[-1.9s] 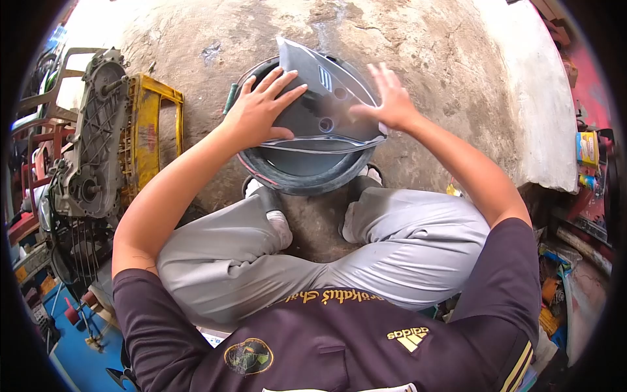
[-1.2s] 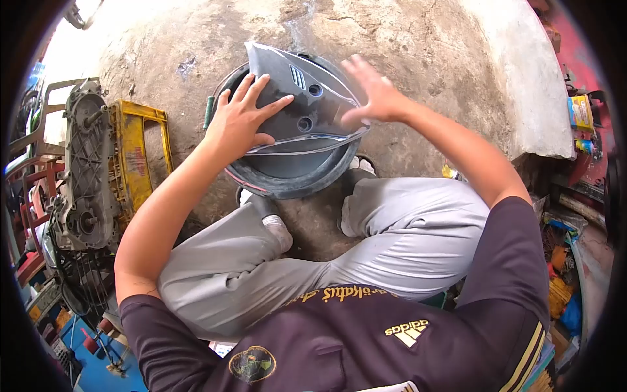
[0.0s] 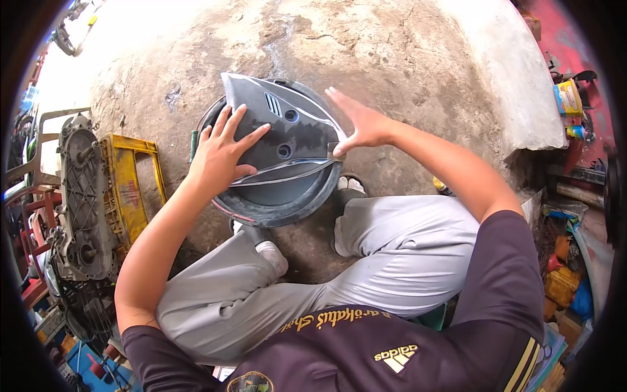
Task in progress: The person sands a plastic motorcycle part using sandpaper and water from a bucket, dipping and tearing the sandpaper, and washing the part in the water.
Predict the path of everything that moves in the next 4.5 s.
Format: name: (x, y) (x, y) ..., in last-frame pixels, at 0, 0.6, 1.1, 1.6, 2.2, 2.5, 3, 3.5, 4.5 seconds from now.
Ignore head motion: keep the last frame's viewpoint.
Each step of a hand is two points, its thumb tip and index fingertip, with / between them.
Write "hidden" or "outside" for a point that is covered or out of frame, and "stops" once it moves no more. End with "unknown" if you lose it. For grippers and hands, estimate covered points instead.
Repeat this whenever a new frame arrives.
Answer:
small piece of sandpaper: (334, 151) (311, 144) (290, 155) (289, 154) (313, 154) (283, 137) (286, 155) (292, 144) (317, 118)
right hand: (337, 157)/(330, 91) (314, 150)/(316, 82) (293, 161)/(283, 91) (295, 156)/(280, 88) (316, 156)/(302, 90) (287, 139)/(292, 75) (290, 158)/(288, 95) (293, 140)/(294, 79) (316, 120)/(324, 83)

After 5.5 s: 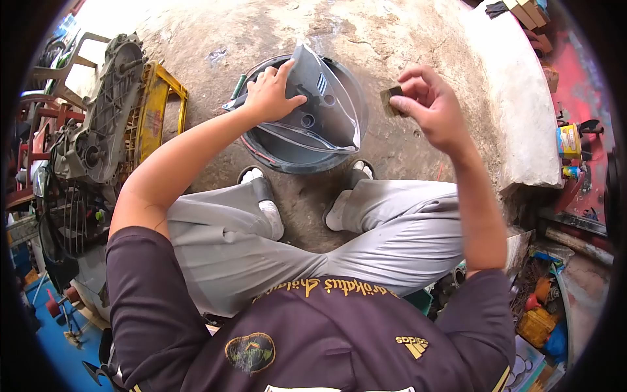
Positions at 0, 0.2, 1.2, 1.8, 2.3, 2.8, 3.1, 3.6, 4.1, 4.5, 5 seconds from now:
gray plastic motorcycle panel: (309, 104) (308, 108) (315, 116) (317, 114) (316, 111) stops
small piece of sandpaper: (393, 102) (377, 117) (327, 137) (326, 134) (318, 145) (315, 157) (319, 155) (314, 158) (321, 140) (325, 150) (328, 131)
left hand: (304, 100)/(294, 60) (303, 96)/(299, 62) (314, 109)/(327, 83) (314, 110)/(329, 83) (309, 110)/(326, 81) (308, 113)/(327, 83) (309, 113)/(329, 82) (310, 115)/(325, 86) (309, 134)/(320, 88) stops
right hand: (393, 100)/(396, 84) (377, 116)/(386, 117) (325, 146)/(328, 134) (326, 144)/(328, 130) (316, 165)/(317, 147) (314, 172)/(316, 158) (319, 171)/(315, 160) (324, 169)/(313, 156) (331, 155)/(320, 142) (340, 163)/(326, 152) (341, 145)/(328, 132)

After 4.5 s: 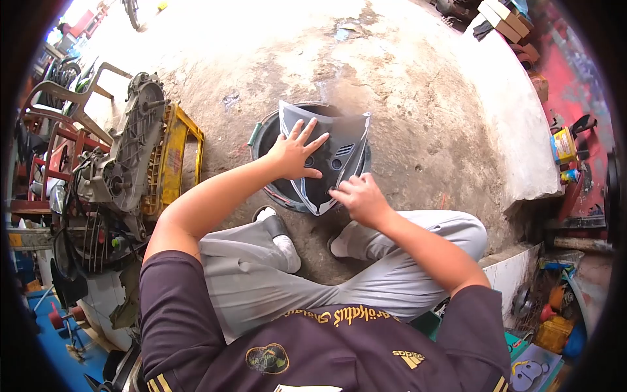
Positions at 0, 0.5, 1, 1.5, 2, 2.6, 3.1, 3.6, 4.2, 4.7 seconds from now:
small piece of sandpaper: (333, 190) (335, 173) (341, 166) (331, 173) (358, 163) (353, 167) (348, 175) (344, 188) (344, 178) (357, 162)
right hand: (347, 201)/(334, 191) (347, 185)/(335, 174) (349, 181)/(338, 171) (345, 183)/(331, 170) (362, 167)/(359, 164) (352, 180)/(352, 170) (339, 206)/(348, 177) (346, 214)/(343, 189) (358, 202)/(344, 177) (365, 187)/(355, 162)

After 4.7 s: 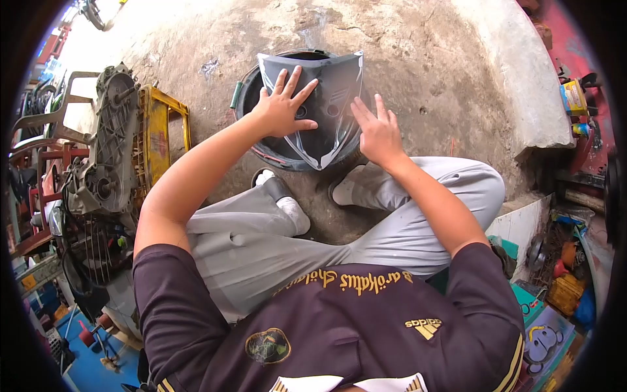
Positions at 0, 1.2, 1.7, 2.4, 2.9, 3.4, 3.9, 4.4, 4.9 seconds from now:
small piece of sandpaper: (355, 108) (353, 107) (343, 126) (354, 79) (317, 95) hidden hidden hidden (317, 113)
right hand: (368, 136)/(352, 108) (369, 130)/(352, 105) (343, 144)/(341, 124) (355, 81)/(352, 77) (323, 124)/(319, 97) (334, 107)/(332, 87) (340, 100)/(345, 81) (333, 114)/(339, 88) (321, 153)/(318, 118)

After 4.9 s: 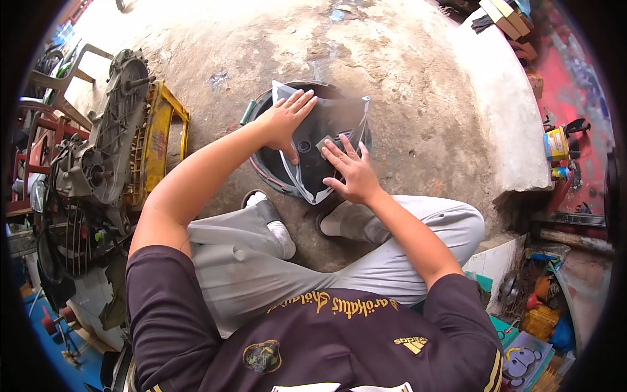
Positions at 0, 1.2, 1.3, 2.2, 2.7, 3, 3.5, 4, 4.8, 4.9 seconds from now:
small piece of sandpaper: (324, 145) hidden hidden (329, 128) (318, 152) (316, 153) (321, 123) hidden hidden hidden
right hand: (323, 183)/(325, 150) (339, 150)/(355, 123) (336, 161)/(352, 130) (322, 166)/(329, 132) (330, 191)/(320, 154) (329, 198)/(316, 161) (325, 162)/(320, 127) (331, 130)/(342, 109) (349, 129)/(365, 114) (340, 142)/(353, 118)

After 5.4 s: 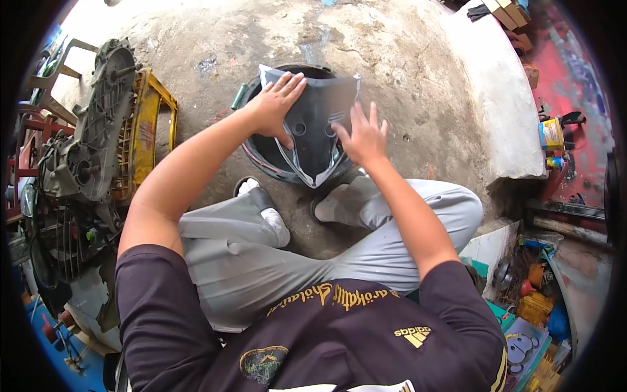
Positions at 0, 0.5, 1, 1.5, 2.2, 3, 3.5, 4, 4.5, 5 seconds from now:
gray plastic motorcycle panel: (313, 119) (314, 120) (315, 121) (315, 121) (314, 120) (314, 120) (314, 119) (315, 120) (315, 106) (312, 110)
right hand: (331, 131)/(355, 109) (340, 101)/(360, 95) (345, 99)/(360, 95) (334, 126)/(350, 114) (330, 123)/(352, 110) (312, 182)/(337, 152) (310, 180)/(338, 149) (331, 123)/(356, 103) (332, 98)/(347, 87) (342, 100)/(348, 83)

